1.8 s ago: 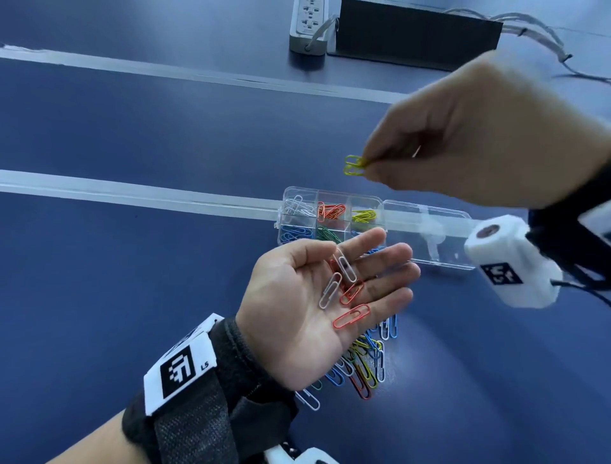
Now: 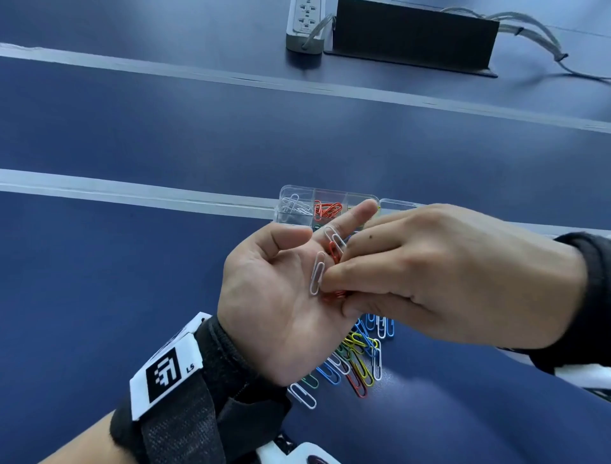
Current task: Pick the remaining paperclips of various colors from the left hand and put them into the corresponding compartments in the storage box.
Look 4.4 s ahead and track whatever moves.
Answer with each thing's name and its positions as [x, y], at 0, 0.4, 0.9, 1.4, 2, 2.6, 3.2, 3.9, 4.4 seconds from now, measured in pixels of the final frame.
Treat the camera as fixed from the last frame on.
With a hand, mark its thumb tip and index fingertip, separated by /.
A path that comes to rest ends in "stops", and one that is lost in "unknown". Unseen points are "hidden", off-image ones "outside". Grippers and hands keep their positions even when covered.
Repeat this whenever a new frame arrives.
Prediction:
red paperclip: [333, 297] [398, 220] [391, 230] [338, 184] [327, 209] hidden hidden hidden hidden
red paperclip: [334, 253] [339, 264] [346, 260] [338, 184] [327, 209] hidden hidden hidden hidden
white paperclip: [317, 277] [316, 269] [330, 283] [331, 277] [328, 275] [326, 268] [329, 280] [317, 260] [316, 167]
white paperclip: [336, 239] [344, 248] [335, 273] [345, 267] [341, 266] [341, 254] [339, 260] [318, 254] [316, 167]
left hand: [314, 235]/[368, 221] [321, 237]/[382, 222] [317, 227]/[383, 226] [335, 233]/[394, 230] [327, 228]/[389, 228] [302, 209]/[370, 221] [319, 214]/[386, 222] [289, 197]/[373, 210] [314, 204]/[332, 212]
right hand: [342, 291]/[309, 297] [387, 207]/[368, 225] [344, 271]/[347, 265] [341, 163]/[326, 177] [332, 180]/[302, 196] [339, 259]/[332, 256] [336, 275]/[316, 278] [321, 256]/[316, 263] [298, 185]/[287, 191]

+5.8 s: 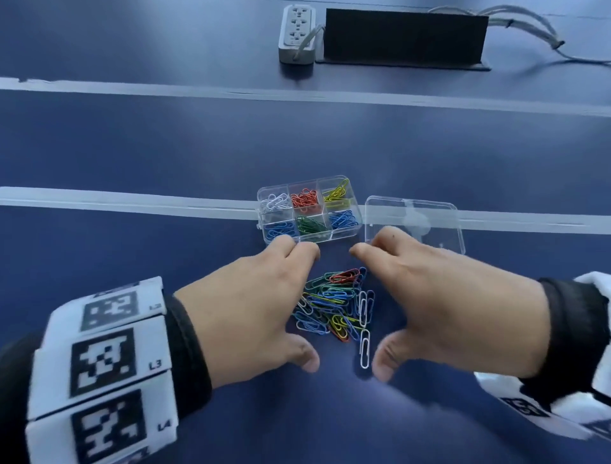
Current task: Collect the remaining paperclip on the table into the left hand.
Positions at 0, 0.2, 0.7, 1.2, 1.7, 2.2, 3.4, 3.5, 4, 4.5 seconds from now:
bunch of multicolored paperclips: [334, 306] [338, 307] [343, 278] [364, 195] [352, 256] [306, 215] [294, 224] [304, 231] [297, 228] [294, 226]
white paperclip: hidden hidden hidden [353, 306] [353, 306] [353, 306] [384, 246] [353, 230] [304, 255] [301, 250]
left hand: [333, 359]/[326, 260] [330, 321]/[324, 273] [337, 287]/[332, 289] [365, 242]/[351, 244] [374, 224]/[408, 229] [324, 181]/[354, 173] [311, 184]/[339, 181] [320, 189]/[356, 185] [311, 187]/[335, 180] [298, 182]/[325, 174]
right hand: [361, 389]/[349, 268] [362, 384]/[341, 276] [335, 287]/[333, 280] [371, 210]/[364, 210] [348, 252]/[330, 254] [325, 331]/[334, 271] [391, 248]/[378, 247] [364, 224]/[342, 223] [330, 339]/[316, 296] [366, 314]/[352, 320]

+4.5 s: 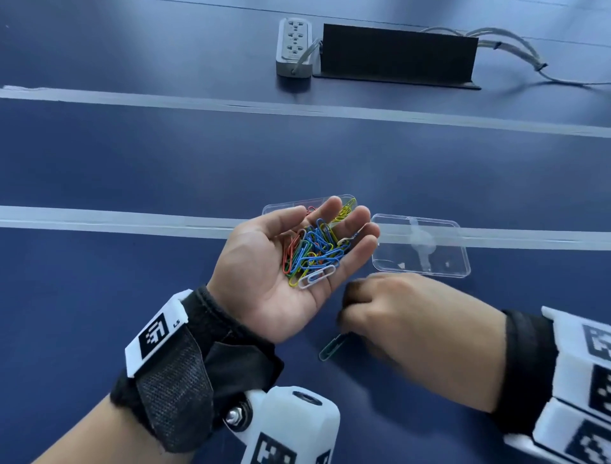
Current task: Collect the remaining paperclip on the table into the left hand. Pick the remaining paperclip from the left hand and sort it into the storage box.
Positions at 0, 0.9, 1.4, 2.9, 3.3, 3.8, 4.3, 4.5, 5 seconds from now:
bunch of multicolored paperclips: [313, 254] [309, 248] [312, 251] [347, 286] [354, 307] [358, 297] stops
white paperclip: [317, 276] [313, 270] [316, 274] [348, 312] [362, 327] stops
green paperclip: [333, 346] hidden hidden [423, 247] [336, 281] [339, 287] [341, 286] [341, 288] [367, 215]
green paperclip: hidden hidden hidden [422, 247] [336, 281] [380, 240] [400, 215] hidden hidden
left hand: [311, 204]/[342, 198] [303, 198]/[333, 192] [307, 201]/[340, 196] [348, 230]/[388, 235] [366, 256]/[398, 251] [359, 245]/[405, 240] [360, 245]/[405, 239] [357, 246]/[405, 243] [351, 247]/[404, 244]
right hand: [380, 338]/[366, 344] [367, 360]/[361, 369] [380, 311]/[367, 320] [433, 251]/[424, 256] [357, 276]/[340, 288] [395, 251]/[354, 256] [407, 227]/[390, 252] [363, 262]/[358, 259] [372, 236]/[381, 240]

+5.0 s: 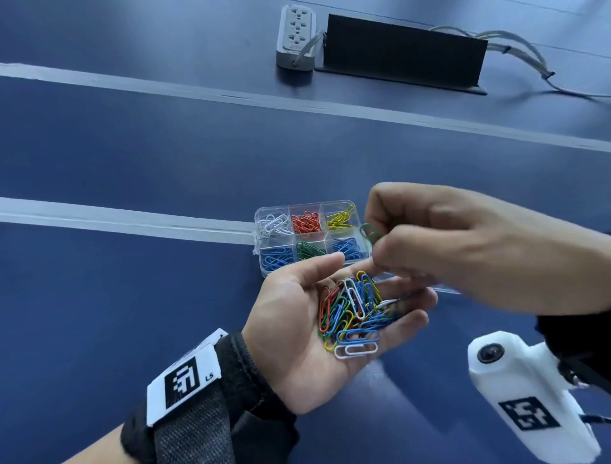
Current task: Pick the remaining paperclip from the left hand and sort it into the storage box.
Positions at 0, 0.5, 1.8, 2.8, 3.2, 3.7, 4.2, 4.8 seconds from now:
bunch of multicolored paperclips: [352, 313] [352, 316] [361, 325] [343, 302] [344, 304] [346, 311] [345, 300] [330, 282]
white paperclip: [356, 350] [355, 349] [363, 364] [353, 341] [354, 344] [356, 348] [356, 383] [356, 383]
white paperclip: [355, 298] [353, 301] [364, 307] [347, 285] [348, 287] [345, 281] [391, 351] [350, 387]
green paperclip: [370, 232] hidden [324, 225] hidden hidden hidden hidden hidden
left hand: [348, 260]/[406, 260] [342, 253]/[403, 259] [365, 274]/[414, 273] [337, 250]/[399, 244] [340, 251]/[404, 244] [341, 246]/[366, 252] [340, 249]/[390, 240] [327, 229]/[376, 226]
right hand: [374, 254]/[384, 258] [334, 277]/[349, 286] [318, 227]/[284, 227] [389, 297]/[371, 301] [380, 275]/[368, 281] [341, 287]/[334, 282] [420, 367]/[421, 362] [374, 378]/[334, 369]

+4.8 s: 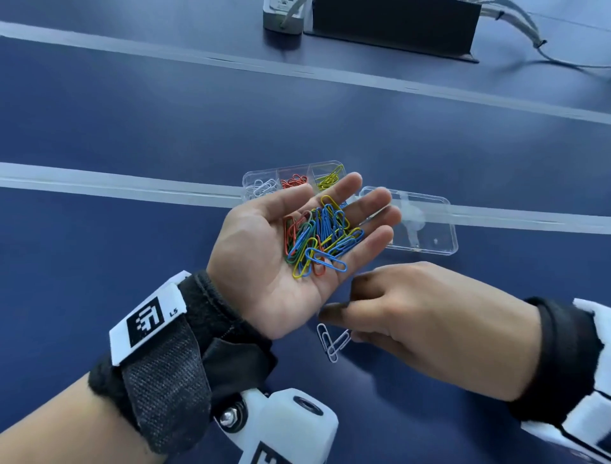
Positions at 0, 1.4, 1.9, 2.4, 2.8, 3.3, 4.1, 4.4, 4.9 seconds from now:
bunch of multicolored paperclips: [320, 238] [347, 272] [333, 261] [334, 262] [329, 256] [318, 254] [340, 267] [342, 274] [347, 272]
small bunch of blue paperclips: hidden hidden hidden hidden hidden hidden [369, 272] [366, 285] [371, 279]
left hand: [317, 186]/[366, 180] [354, 217]/[403, 219] [333, 212]/[375, 210] [333, 211]/[372, 206] [327, 206]/[372, 201] [321, 208]/[366, 202] [334, 217]/[383, 205] [342, 228]/[389, 219] [344, 230]/[401, 226]

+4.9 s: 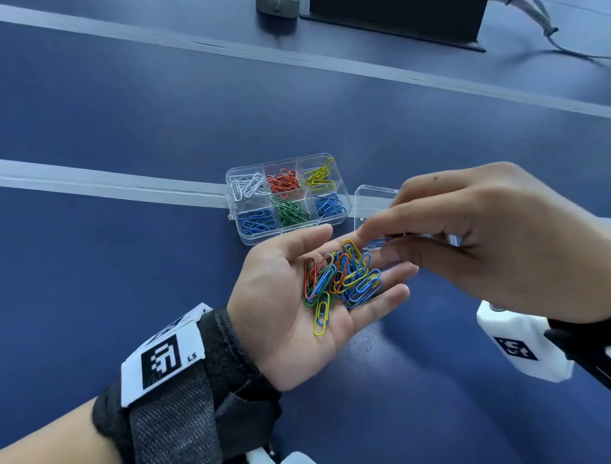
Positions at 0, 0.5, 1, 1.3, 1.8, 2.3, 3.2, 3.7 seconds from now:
small bunch of blue paperclips: [364, 288] [361, 288] [354, 293] [356, 297] [369, 268] [310, 168] [325, 203] [325, 203]
left hand: [336, 234]/[397, 230] [328, 224]/[387, 222] [326, 225]/[391, 218] [325, 225]/[384, 220] [330, 228]/[395, 228] [344, 239]/[393, 229] [345, 238]/[397, 231] [344, 235]/[398, 230]
right hand: [383, 251]/[359, 252] [384, 280]/[372, 283] [372, 298]/[363, 298] [369, 301]/[358, 298] [377, 281]/[369, 278] [326, 180]/[308, 181] [337, 165]/[310, 171] [337, 180]/[317, 194]

